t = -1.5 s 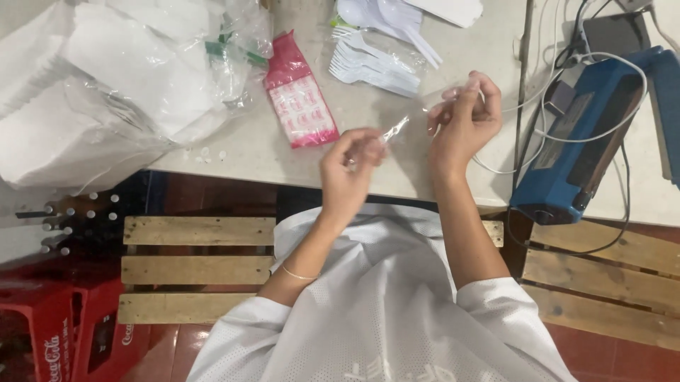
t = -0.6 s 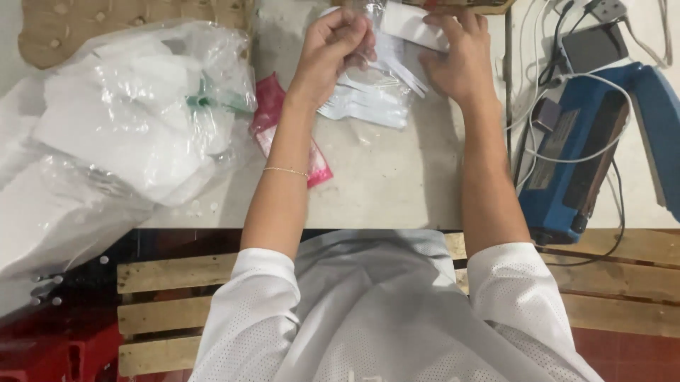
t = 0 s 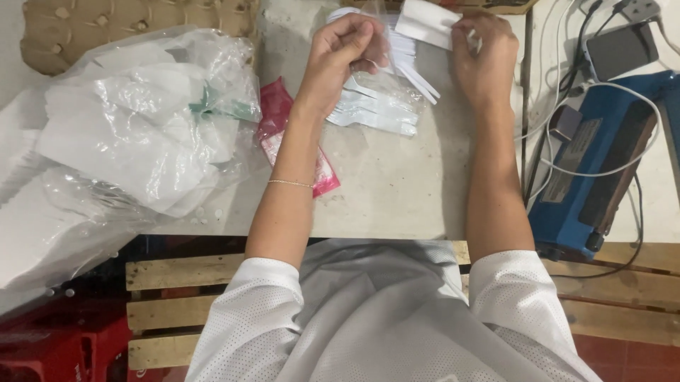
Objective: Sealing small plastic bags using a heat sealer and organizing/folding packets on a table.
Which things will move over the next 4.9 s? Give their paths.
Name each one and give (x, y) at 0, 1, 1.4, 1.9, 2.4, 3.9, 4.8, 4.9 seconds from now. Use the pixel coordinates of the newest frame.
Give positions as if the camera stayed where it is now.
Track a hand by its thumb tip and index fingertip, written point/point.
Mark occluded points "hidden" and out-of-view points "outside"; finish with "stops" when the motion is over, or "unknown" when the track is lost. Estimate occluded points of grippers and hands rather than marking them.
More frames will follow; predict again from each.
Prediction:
small clear plastic bag: (372, 69) (384, 91) (385, 93) (368, 106) (390, 101) (358, 113) hidden hidden
white paper napkin: (428, 23) (429, 31) (453, 24) (474, 48) (441, 64) (403, 81) (372, 53) (371, 54)
white paper napkin: hidden hidden (430, 40) (430, 40) hidden (465, 6) hidden hidden
left hand: (372, 26)/(381, 31) (381, 34)/(387, 44) (385, 39)/(392, 45) (373, 30)/(412, 57) (419, 64)/(412, 64) (394, 65)/(384, 77) (360, 39)/(367, 24) (361, 38)/(368, 25)
right hand: (461, 30)/(454, 28) (458, 35)/(459, 16) (486, 21)/(478, 12) (515, 30)/(505, 27) (483, 42)/(484, 24) (488, 20)/(483, 25) unknown

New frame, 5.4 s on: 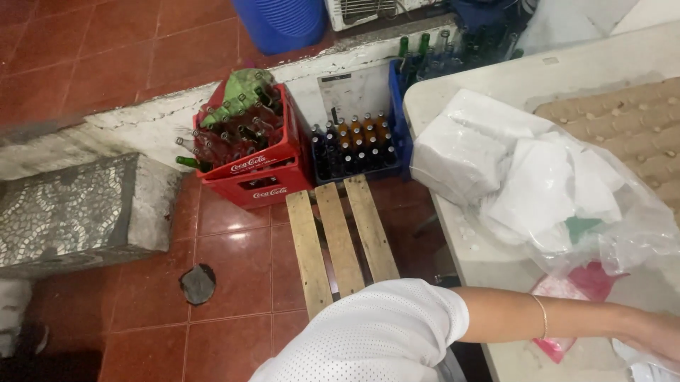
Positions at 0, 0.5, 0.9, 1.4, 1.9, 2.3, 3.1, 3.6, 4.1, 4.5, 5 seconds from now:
small clear plastic bag: hidden hidden outside (678, 362) (672, 360) (671, 371) outside outside outside outside outside

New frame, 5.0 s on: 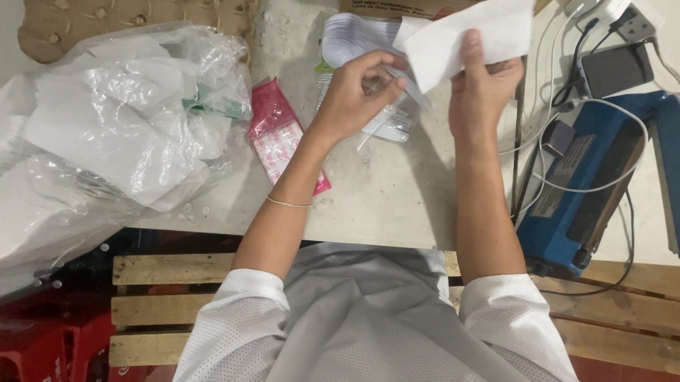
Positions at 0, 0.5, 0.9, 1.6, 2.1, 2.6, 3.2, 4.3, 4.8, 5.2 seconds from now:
small clear plastic bag: (385, 111) (394, 87) (352, 89) (391, 98) (390, 104) (382, 110) (383, 114) (373, 121) stops
white paper napkin: (467, 42) (503, 39) (516, 40) (495, 45) (485, 46) (472, 54) (466, 55) (468, 51) (467, 55) (452, 61)
left hand: (406, 84)/(406, 71) (392, 66)/(395, 47) (347, 62)/(340, 10) (392, 75)/(398, 52) (399, 83)/(396, 62) (402, 87)/(399, 67) (403, 88)/(400, 67) (404, 86)/(397, 76) (406, 90)/(395, 81) (407, 86)/(401, 72)
right hand: (469, 36)/(480, 25) (513, 38)/(533, 31) (526, 37)/(542, 24) (503, 40)/(529, 21) (484, 40)/(495, 31) (469, 45)/(470, 37) (437, 65)/(466, 44) (429, 63)/(476, 44) (421, 65)/(446, 45) (415, 69)/(431, 47)

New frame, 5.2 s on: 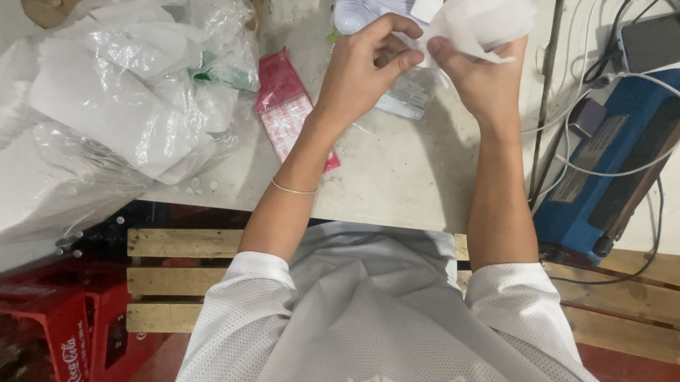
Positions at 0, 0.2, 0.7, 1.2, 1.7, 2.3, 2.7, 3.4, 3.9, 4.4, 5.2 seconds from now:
small clear plastic bag: (388, 93) (390, 92) (389, 91) (389, 94) (390, 93) (398, 85) (407, 86) (412, 78) (423, 91) stops
white paper napkin: (476, 27) (463, 31) (449, 42) (451, 25) (433, 29) (413, 19) (406, 20) (399, 23) (401, 25) (397, 27) (394, 30)
left hand: (424, 54)/(419, 39) (424, 55)/(422, 31) (423, 50)/(420, 27) (418, 38)/(413, 15) (421, 40)/(415, 36) (396, 20)/(398, 16) (399, 22)/(402, 17) (405, 30)/(400, 36) (406, 33)/(406, 33) (406, 32)/(407, 34) (411, 35)/(411, 40)
right hand: (434, 36)/(453, 11) (433, 37)/(455, 12) (435, 36)/(453, 0) (433, 25)/(459, 7) (426, 34)/outside (419, 34)/outside (432, 25)/outside (445, 10)/(440, 16) (440, 18)/(447, 27) (439, 16)/(445, 25) (454, 14)/(451, 15)

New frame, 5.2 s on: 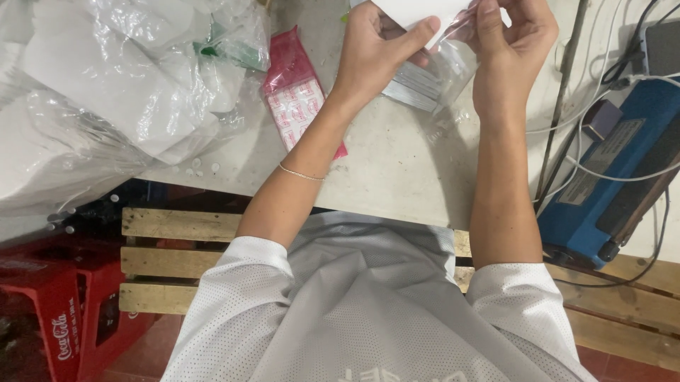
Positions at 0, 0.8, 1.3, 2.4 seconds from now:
white paper napkin: (420, 14) (414, 21) (401, 19) (393, 20)
left hand: (438, 20)/(436, 26) (432, 36)/(432, 31) (432, 9)/(431, 15) (424, 8)/(413, 4)
right hand: outside/(480, 1) (466, 7)/(465, 11) (450, 13)/(450, 13) (448, 8)/(442, 14)

